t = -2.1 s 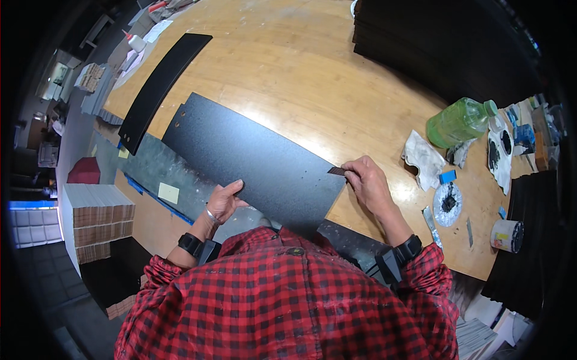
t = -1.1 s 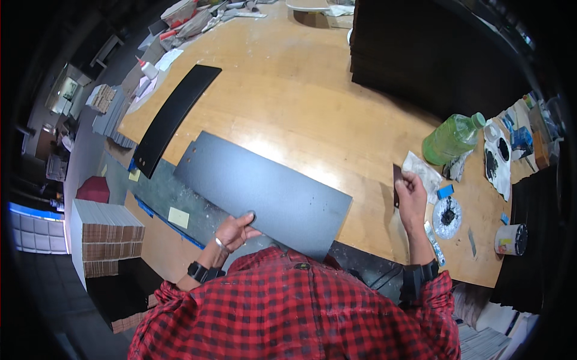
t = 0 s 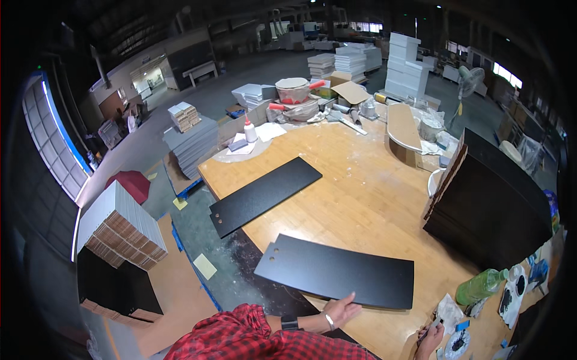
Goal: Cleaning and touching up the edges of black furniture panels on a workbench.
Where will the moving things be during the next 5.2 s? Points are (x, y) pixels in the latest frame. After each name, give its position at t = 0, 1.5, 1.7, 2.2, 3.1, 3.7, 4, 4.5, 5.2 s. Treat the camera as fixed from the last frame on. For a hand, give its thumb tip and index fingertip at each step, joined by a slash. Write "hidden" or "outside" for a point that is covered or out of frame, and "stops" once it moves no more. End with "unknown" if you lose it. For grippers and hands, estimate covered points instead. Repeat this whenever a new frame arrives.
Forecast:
black notched panel with two holes: (338, 274) (354, 290) (353, 291) (352, 294) (359, 297) (372, 283) stops
thin metal scraper blade: (422, 337) (379, 294) (393, 291) (382, 297) (321, 286) (386, 281) (392, 269) (375, 273) (326, 255)
left hand: (354, 295)/(358, 299) (290, 281)/(291, 271) (288, 283)/(288, 275) (287, 288)/(286, 279) (284, 278)/(301, 287) (306, 260)/(309, 269) (310, 264)/(308, 264) (312, 265)/(309, 264) (315, 267)/(313, 267)
right hand: (432, 326)/(434, 323) (385, 300)/(387, 295) (395, 296)/(396, 291) (386, 303)/(388, 298) (329, 292)/(328, 290) (390, 288)/(392, 283) (392, 277)/(394, 272) (380, 279)/(381, 274) (334, 262)/(331, 255)

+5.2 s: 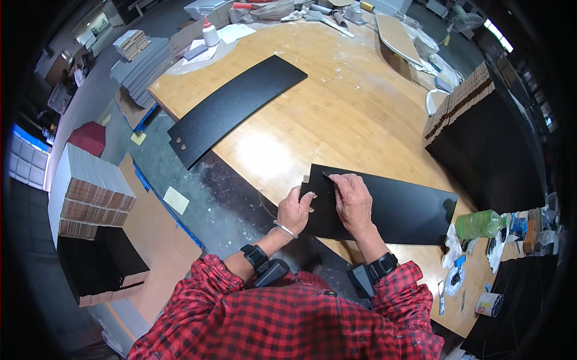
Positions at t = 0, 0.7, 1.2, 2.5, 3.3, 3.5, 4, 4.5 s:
black notched panel with two holes: (383, 207) (388, 208) (381, 209) (364, 202) (314, 193) (321, 198) (271, 107) (233, 107)
thin metal scraper blade: (328, 176) (332, 175) (435, 212) (443, 213) (431, 225) (429, 226) stops
left hand: (312, 191)/(307, 191) (312, 192)/(308, 189) (302, 188)/(300, 191) (277, 174)/(275, 180) (282, 205)/(289, 211) (290, 206)/(299, 211) (243, 134)/(256, 131) (234, 121)/(245, 129)
right hand: (338, 186)/(335, 177) (337, 187)/(333, 177) (429, 220)/(432, 214) (443, 219)/(444, 214) (431, 226)/(434, 221) (428, 227)/(429, 221) (428, 230)/(429, 224) (428, 233)/(429, 230)

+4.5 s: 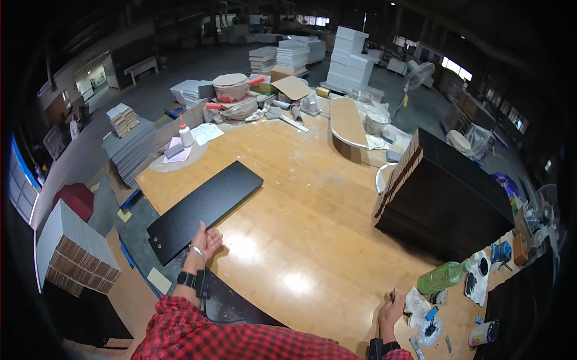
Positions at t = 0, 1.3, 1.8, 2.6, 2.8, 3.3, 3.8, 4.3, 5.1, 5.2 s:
thin metal scraper blade: (393, 295) (386, 298) (378, 294) (371, 295) (372, 296) (374, 296) (383, 301) (379, 298) (384, 307) (385, 309)
plain black panel: (469, 165) (469, 165) (469, 165) (468, 174) (474, 181) (470, 179) (385, 237) (339, 266) (317, 295) (316, 296)
left hand: (205, 220)/(215, 227) (300, 200)/(295, 181) (418, 171)/(422, 144) (415, 161)/(414, 161) (454, 170)/(454, 177) (439, 172)/(443, 175) (318, 222)/(329, 219) (292, 265)/(299, 263) (281, 304)/(285, 307) (283, 303)/(287, 305)
right hand: (393, 299)/(393, 296) (388, 304)/(389, 298) (379, 299)/(380, 293) (370, 302)/(372, 295) (370, 303)/(372, 297) (371, 302)/(373, 297) (376, 305)/(378, 298) (378, 303)/(381, 297) (381, 314)/(385, 306) (383, 314)/(386, 307)

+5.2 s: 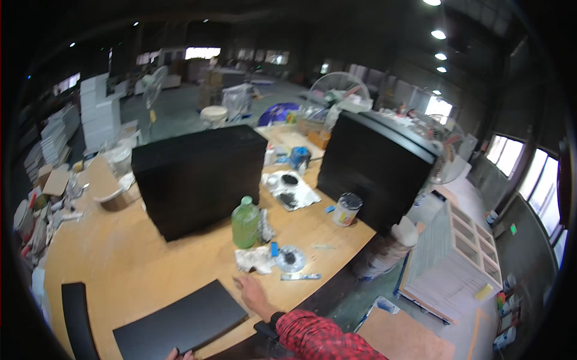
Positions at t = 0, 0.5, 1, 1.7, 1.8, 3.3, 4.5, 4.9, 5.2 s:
thin metal scraper blade: (237, 281) (240, 290) (256, 290) (256, 290) (256, 290) (256, 290) (224, 286) (208, 291) (200, 289)
plain black panel: (180, 324) (179, 334) (185, 325) (189, 329) (188, 330) (173, 340) (163, 320) stops
stained white rag: (254, 259) (254, 259) (232, 241) (199, 283) (188, 294) (228, 259) stops
left hand: (175, 350)/(181, 348) (179, 358)/(183, 356) (194, 351)/(199, 350) outside outside outside (106, 351)/(116, 351) (105, 345)/(115, 348) (105, 346)/(114, 347)
right hand: (242, 284)/(237, 279) (250, 287)/(244, 272) (231, 247)/(230, 246) (193, 295)/(184, 287) (185, 307)/(175, 300) (243, 270)/(237, 257) (233, 290)/(226, 284) (216, 290)/(211, 287) (211, 288)/(207, 287)

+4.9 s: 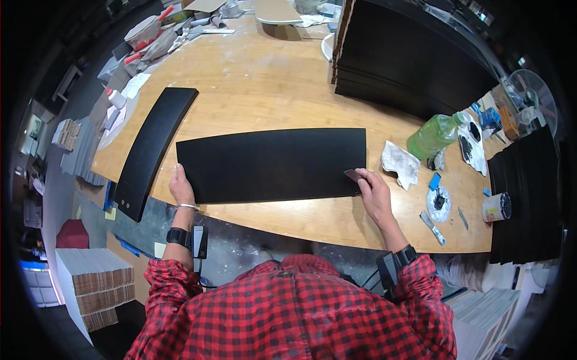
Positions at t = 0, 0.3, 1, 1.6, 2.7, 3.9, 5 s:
thin metal scraper blade: (352, 175) (346, 167) (353, 175) (349, 179) (348, 178) (363, 148) (314, 188)
right hand: (360, 180)/(357, 172) (356, 174)/(354, 170) (364, 182)/(361, 177) (360, 186)/(357, 179) (354, 191)/(352, 180) (366, 159)/(367, 148) (329, 193)/(322, 187)

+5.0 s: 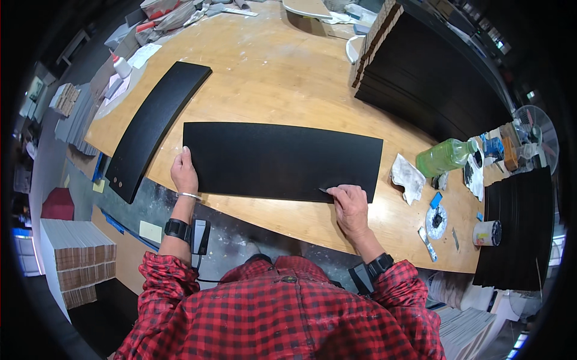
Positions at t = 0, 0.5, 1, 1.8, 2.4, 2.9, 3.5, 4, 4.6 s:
thin metal scraper blade: (325, 191) (319, 193) (309, 185) (296, 195) (283, 194) (276, 196) (246, 189) (217, 203) (245, 193)
left hand: (185, 146)/(191, 157) (186, 146)/(191, 158) (186, 145)/(191, 156) (187, 146)/(192, 156) (188, 146)/(193, 155) (189, 146)/(194, 155) (190, 147)/(197, 158) (194, 156)/(198, 157) (192, 151)/(195, 161)
right hand: (337, 197)/(332, 191) (333, 199)/(326, 193) (324, 195)/(319, 187) (311, 200)/(304, 195) (297, 201)/(290, 195) (291, 200)/(284, 194) (260, 195)/(252, 189) (227, 202)/(221, 196) (253, 199)/(248, 192)

